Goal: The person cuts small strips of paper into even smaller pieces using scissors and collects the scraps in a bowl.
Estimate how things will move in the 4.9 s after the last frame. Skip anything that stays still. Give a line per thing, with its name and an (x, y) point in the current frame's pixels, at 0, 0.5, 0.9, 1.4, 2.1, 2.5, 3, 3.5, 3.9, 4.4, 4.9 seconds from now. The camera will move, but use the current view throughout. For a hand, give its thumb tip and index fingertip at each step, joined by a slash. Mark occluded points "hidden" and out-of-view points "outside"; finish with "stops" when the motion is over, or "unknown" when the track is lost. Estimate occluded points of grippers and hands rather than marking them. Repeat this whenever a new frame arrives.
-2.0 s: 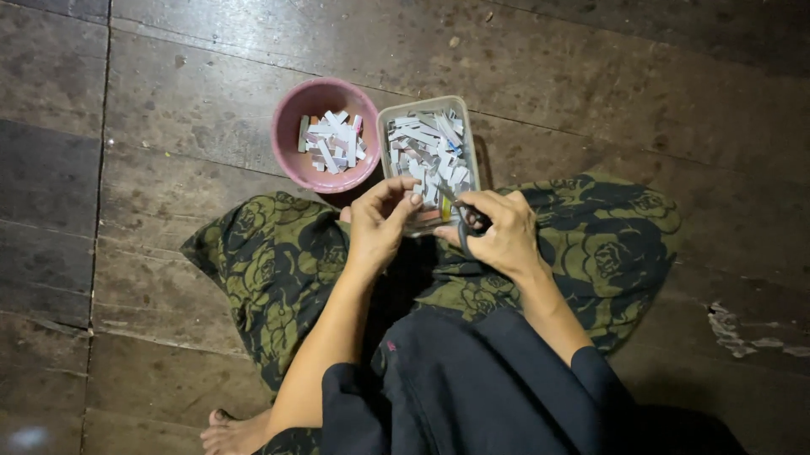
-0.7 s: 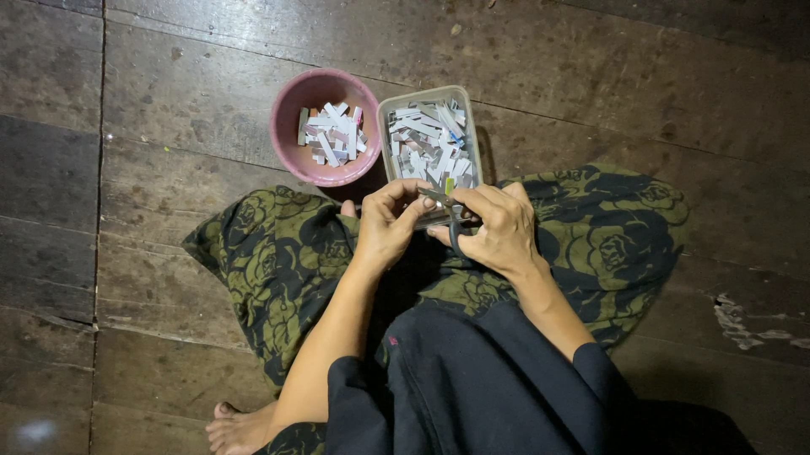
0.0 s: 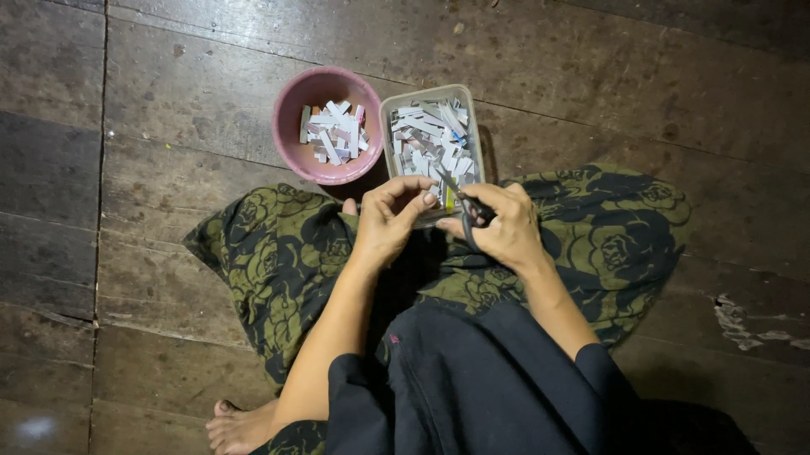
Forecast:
small paper strip: (432, 190) (425, 187) (423, 189) (421, 190) (422, 186) (412, 182) (421, 187) stops
left hand: (436, 196)/(435, 186) (428, 196)/(419, 175) (428, 203)/(418, 181) (426, 203)/(416, 183) (410, 186)/(400, 174) (412, 183)/(405, 172) (427, 199)/(413, 172) (428, 202)/(415, 181) (433, 201)/(416, 181) (433, 201)/(417, 172) (430, 205)/(423, 177)
right hand: (445, 226)/(462, 196) (439, 236)/(456, 207) (439, 233)/(456, 207) (440, 232)/(456, 207) (441, 237)/(449, 215) (444, 230)/(454, 207) (439, 229)/(456, 205) (438, 231)/(456, 205) (438, 230)/(454, 207) (451, 228)/(469, 204) (443, 234)/(459, 206)

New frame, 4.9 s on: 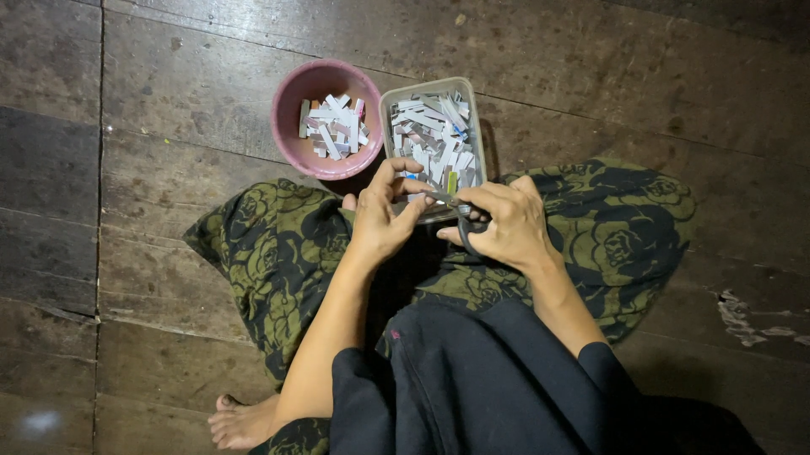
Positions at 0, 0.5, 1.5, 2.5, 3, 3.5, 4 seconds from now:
black-handled scissors: (459, 209) (459, 209) (474, 188) (475, 193) (478, 192) (466, 193) (451, 199)
small paper strip: (421, 186) (421, 187) (347, 135) stops
small paper strip: hidden hidden hidden hidden (396, 160) (410, 171) (411, 174)
left hand: (427, 201)/(421, 173) (422, 203)/(418, 173) (357, 136)/(350, 121) (424, 183)/(418, 163) (404, 162)/(383, 148) (421, 183)/(394, 155) (423, 185)/(398, 160)
right hand: (441, 230)/(457, 202) (441, 228)/(457, 201) (456, 210)/(477, 180) (452, 209)/(473, 184) (456, 206)/(469, 183) (444, 209)/(455, 185) (438, 223)/(456, 196)

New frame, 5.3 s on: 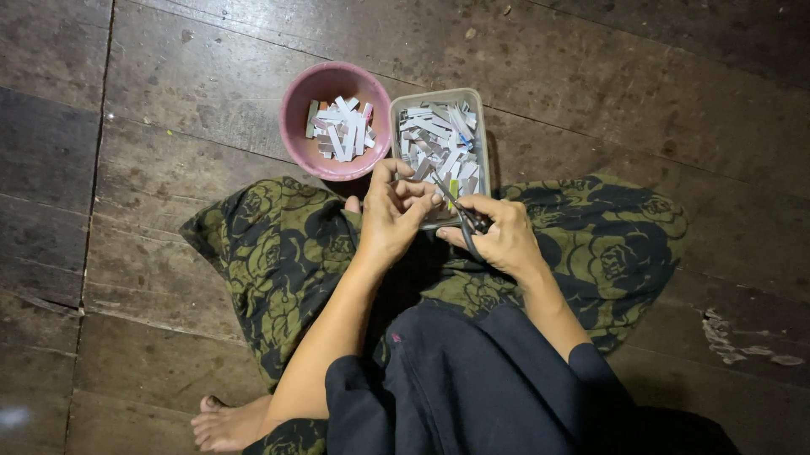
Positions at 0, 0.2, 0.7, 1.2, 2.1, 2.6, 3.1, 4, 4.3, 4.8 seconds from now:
left hand: (435, 196)/(410, 170) (434, 194)/(410, 172) (437, 198)/(421, 173) (428, 204)/(419, 177) (424, 186)/(400, 173) (424, 183)/(410, 172) (436, 197)/(422, 166) (430, 198)/(417, 176) (436, 197)/(417, 176) (443, 198)/(425, 172)

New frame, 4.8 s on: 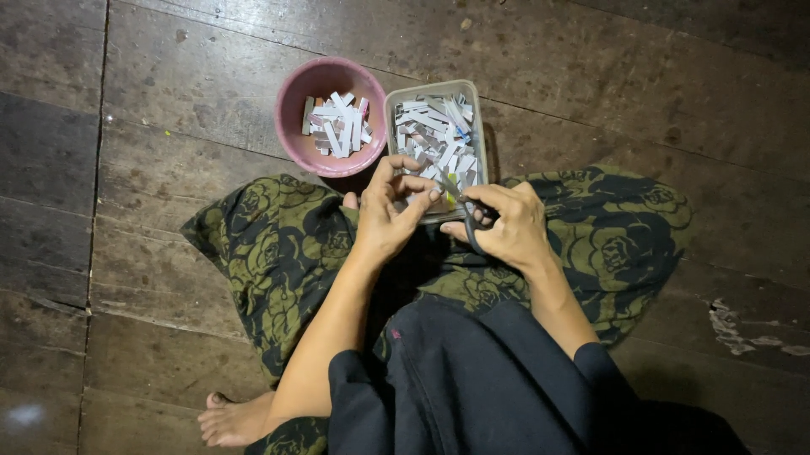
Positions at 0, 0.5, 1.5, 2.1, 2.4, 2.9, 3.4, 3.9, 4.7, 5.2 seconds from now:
black-handled scissors: (464, 205) (461, 208) (458, 210) (475, 184) (474, 189) (484, 195) (488, 196) (488, 193) (491, 187) (491, 187)
left hand: (439, 194)/(420, 167) (428, 202)/(419, 173) (429, 200)/(415, 177) (423, 170)/(429, 152) (433, 185)/(422, 179) (444, 196)/(435, 169) (436, 190)/(443, 162) (437, 182)/(438, 160) (431, 177)/(435, 160) (428, 178)/(434, 158)
right hand: (447, 226)/(466, 202) (444, 229)/(460, 201) (445, 226)/(459, 201) (449, 201)/(468, 174) (450, 201)/(465, 177) (463, 207)/(477, 181) (467, 207)/(478, 180) (466, 203)/(478, 175) stops

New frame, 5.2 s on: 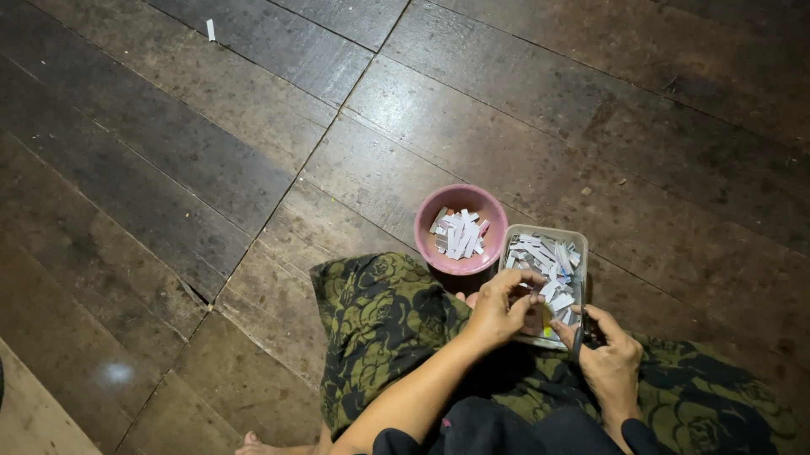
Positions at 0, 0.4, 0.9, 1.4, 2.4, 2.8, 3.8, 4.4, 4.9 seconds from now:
black-handled scissors: (583, 326) (582, 329) (578, 328) (561, 322) (547, 315) (549, 315) (558, 318) (550, 326) (551, 325)
small paper strip: (538, 291) (539, 290) (535, 288) (532, 284) (522, 285) (522, 288) (524, 287) (520, 292) (520, 294)
left hand: (530, 299)/(541, 284) (533, 299)/(542, 284) (528, 293)/(535, 280) (530, 292)/(531, 276) (528, 293)/(522, 274) (529, 298)/(521, 279) (534, 298)/(520, 274) (521, 304)/(522, 281) (520, 307)/(520, 285)
right hand: (559, 332)/(576, 310) (557, 334)/(572, 312) (551, 335)/(569, 310) (536, 335)/(557, 313) (535, 330)/(552, 311) (535, 328)/(553, 311) (546, 329)/(552, 313) (532, 335)/(553, 316) (531, 335)/(551, 318)

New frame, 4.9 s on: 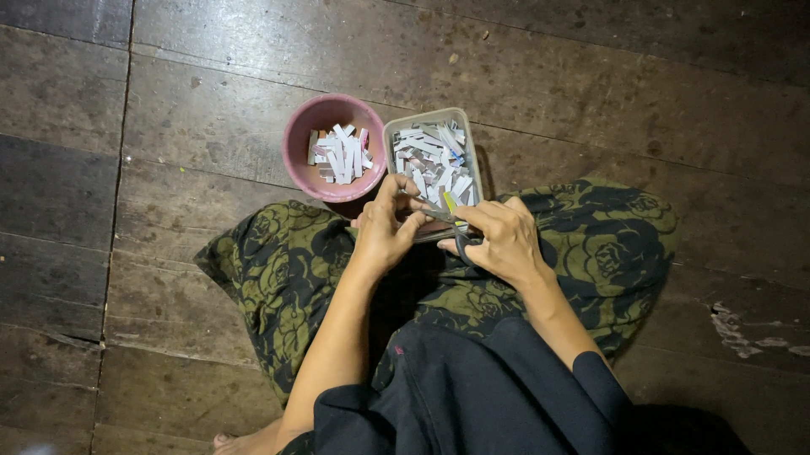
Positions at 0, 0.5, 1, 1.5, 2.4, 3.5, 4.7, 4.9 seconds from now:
left hand: (423, 217)/(416, 195) (427, 216)/(417, 198) (418, 200)/(403, 190) (419, 197)/(418, 183) (432, 213)/(415, 186) (429, 210)/(410, 184) (423, 220)/(415, 192) (424, 221)/(416, 192)

